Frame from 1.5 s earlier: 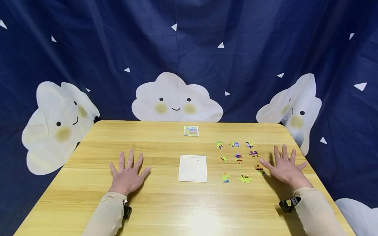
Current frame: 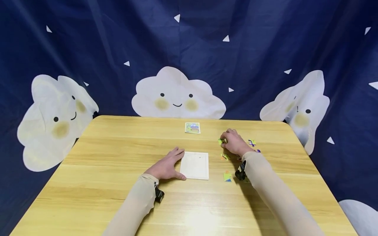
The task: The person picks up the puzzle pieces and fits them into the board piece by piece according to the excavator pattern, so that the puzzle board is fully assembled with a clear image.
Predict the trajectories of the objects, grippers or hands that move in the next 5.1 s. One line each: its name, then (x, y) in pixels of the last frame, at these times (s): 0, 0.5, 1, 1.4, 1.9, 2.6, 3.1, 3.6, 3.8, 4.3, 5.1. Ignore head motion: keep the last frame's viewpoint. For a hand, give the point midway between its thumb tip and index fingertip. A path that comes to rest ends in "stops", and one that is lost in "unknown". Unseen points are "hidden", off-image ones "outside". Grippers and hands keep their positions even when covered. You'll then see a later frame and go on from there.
green corner puzzle piece with yellow and purple detail: (221, 142) (222, 143) (203, 151) (191, 156) stops
right hand: (220, 143) (221, 141) (204, 148) (192, 153) (189, 153) (190, 156) (191, 157) (191, 157) (191, 156) (223, 143) (238, 143)

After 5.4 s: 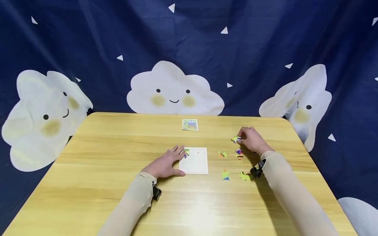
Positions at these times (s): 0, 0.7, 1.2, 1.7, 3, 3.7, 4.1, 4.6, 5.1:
green puzzle piece with blue cab window: (236, 140) (217, 143) (198, 149) (193, 153) stops
right hand: (238, 140) (219, 142) (200, 148) (194, 151) (193, 150) (192, 151) (192, 153) stops

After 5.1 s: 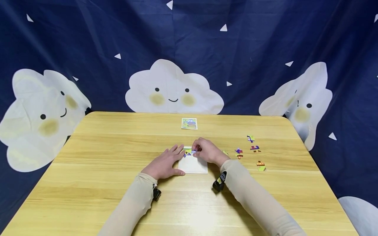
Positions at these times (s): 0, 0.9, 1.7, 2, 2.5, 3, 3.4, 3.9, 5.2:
green corner puzzle piece with purple cab edge: (250, 138) (250, 138) (251, 138) (251, 138) (252, 138) (232, 140) (213, 147) (202, 151) (200, 152)
right hand: (192, 154) (205, 145) (253, 137) (251, 139) (254, 136) (233, 138) (215, 145) (203, 148) (200, 149)

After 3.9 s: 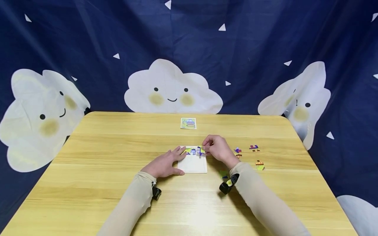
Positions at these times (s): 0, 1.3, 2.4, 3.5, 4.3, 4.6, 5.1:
right hand: (202, 148) (199, 149) (198, 154) (197, 154) (211, 146) (221, 149) (222, 153)

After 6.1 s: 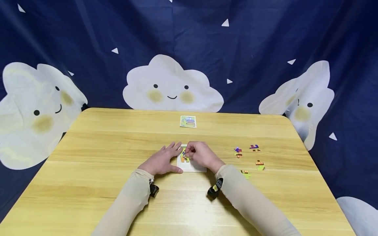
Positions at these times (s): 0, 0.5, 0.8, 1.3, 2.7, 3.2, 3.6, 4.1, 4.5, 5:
purple and red puzzle piece with excavator body: (238, 152) (238, 152) (238, 152) (238, 152) (238, 152) (238, 152) (238, 152) (237, 152) (237, 152) (230, 151)
right hand: (185, 155) (185, 155) (185, 160) (184, 159) (187, 162) (188, 161) (195, 156) (234, 148) (236, 152) (230, 148)

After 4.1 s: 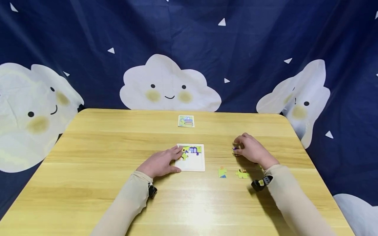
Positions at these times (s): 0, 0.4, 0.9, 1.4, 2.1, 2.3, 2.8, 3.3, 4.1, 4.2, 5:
purple and red puzzle piece with excavator body: (236, 151) (236, 151) (228, 151) (200, 153) (190, 156) stops
right hand: (232, 148) (234, 151) (228, 147) (200, 149) (190, 152) (190, 152) (190, 152) (190, 159) stops

